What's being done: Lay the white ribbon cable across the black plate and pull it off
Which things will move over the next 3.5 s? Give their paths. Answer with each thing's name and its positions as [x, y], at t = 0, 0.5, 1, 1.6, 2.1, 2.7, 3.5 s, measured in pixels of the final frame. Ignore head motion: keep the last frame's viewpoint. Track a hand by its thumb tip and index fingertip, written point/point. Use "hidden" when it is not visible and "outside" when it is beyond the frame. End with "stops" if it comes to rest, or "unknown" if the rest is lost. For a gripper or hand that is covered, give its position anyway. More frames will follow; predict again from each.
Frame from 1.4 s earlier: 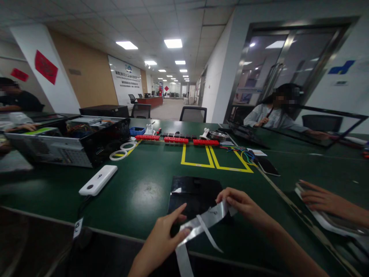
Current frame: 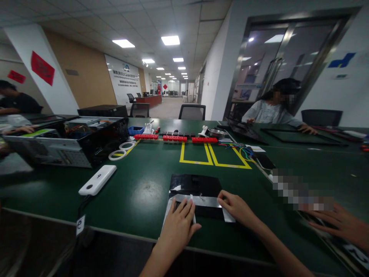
white ribbon cable: [193, 200] [192, 200] [192, 200] [192, 200] [192, 201] [194, 201] [204, 203]
black plate: [195, 195] [195, 195] [195, 195] [195, 195] [195, 195] [195, 195] [205, 196]
left hand: [201, 225]/[198, 204] [181, 210]/[182, 194] [157, 206]/[159, 197] [166, 207]/[170, 198] [166, 208]/[169, 200] [169, 209]/[171, 200] [183, 210]/[183, 203]
right hand: [218, 199]/[219, 203] [219, 200]/[219, 203] [218, 199]/[218, 203] [219, 199]/[219, 202] [219, 199]/[219, 202] [223, 201]/[223, 205] [234, 202]/[234, 206]

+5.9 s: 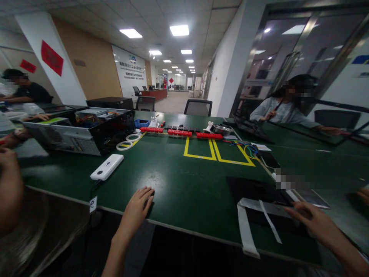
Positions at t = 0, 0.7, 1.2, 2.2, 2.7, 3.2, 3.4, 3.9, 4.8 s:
white ribbon cable: [262, 206] [211, 195] [197, 189] [199, 191] stops
black plate: [264, 205] [219, 186] [203, 179] [201, 183] stops
left hand: [153, 197]/[155, 190] [172, 197]/[175, 188] [185, 195]/[182, 187] [205, 204]/[203, 190] [205, 208]/[202, 190] [205, 204]/[204, 194] [206, 204]/[205, 194] [176, 192]/[178, 185] [175, 198]/[177, 190]
right hand: [286, 207]/[294, 211] [230, 190]/[235, 195] [215, 184]/[218, 188] [216, 188]/[220, 192] [224, 191]/[224, 192] [225, 192]/[226, 193] [227, 192]/[227, 193] [227, 192]/[228, 194] [228, 193]/[229, 195]

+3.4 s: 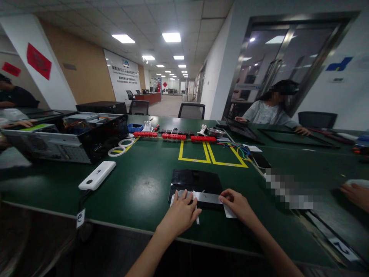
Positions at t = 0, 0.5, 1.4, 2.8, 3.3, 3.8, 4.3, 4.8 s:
white ribbon cable: [194, 196] [195, 196] [195, 196] hidden hidden [258, 215] [259, 218] [240, 214]
black plate: [196, 189] [196, 189] [196, 189] [196, 189] [196, 189] [196, 189] [249, 203] [237, 199]
left hand: [201, 211]/[199, 200] [169, 200]/[172, 192] [168, 206]/[171, 198] [189, 214]/[193, 203] [155, 209]/[158, 202] stops

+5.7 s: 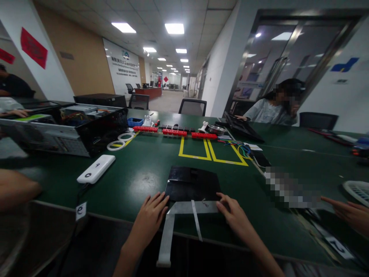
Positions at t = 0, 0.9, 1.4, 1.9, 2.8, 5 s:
white ribbon cable: [193, 207] [193, 195] [193, 196] [194, 195] [194, 195] [283, 218]
left hand: [165, 207]/[170, 196] [199, 211]/[199, 196] [198, 216]/[199, 200] [198, 215]/[200, 197] [160, 202]/[164, 194] [159, 201]/[163, 194]
right hand: [218, 202]/[218, 206] [216, 192]/[216, 198] [217, 193]/[215, 194] [218, 194]/[215, 195] [218, 196]/[210, 186] [315, 217]/[298, 212]

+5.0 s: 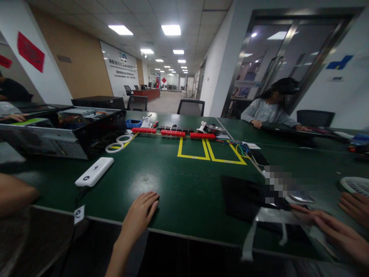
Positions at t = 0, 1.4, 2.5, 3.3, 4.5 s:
white ribbon cable: [280, 216] [182, 185] [186, 196] stops
black plate: [258, 203] [188, 191] stops
left hand: [157, 203]/[161, 196] [158, 202]/[159, 200] [189, 218]/[191, 199] [188, 221]/[191, 201] [135, 202]/[136, 195]
right hand: [311, 214]/[295, 209] [205, 186]/[200, 189] [211, 191]/[210, 197] [208, 191]/[209, 195] [209, 195]/[208, 191]

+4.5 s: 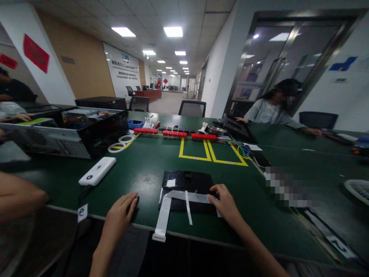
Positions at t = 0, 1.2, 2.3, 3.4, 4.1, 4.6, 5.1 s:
white ribbon cable: [187, 196] [252, 205] [253, 192] [189, 197] stops
black plate: [188, 191] [252, 200] [250, 200] [190, 187] stops
left hand: [138, 201]/[139, 194] [135, 201]/[137, 194] [150, 201]/[153, 194] [159, 196]/[162, 190] [198, 215]/[196, 196] [195, 216]/[197, 198] [195, 213]/[197, 201]
right hand: [210, 195]/[209, 192] [274, 215]/[267, 202] [278, 205]/[284, 215] [210, 195]/[216, 199] [211, 195]/[214, 198] stops

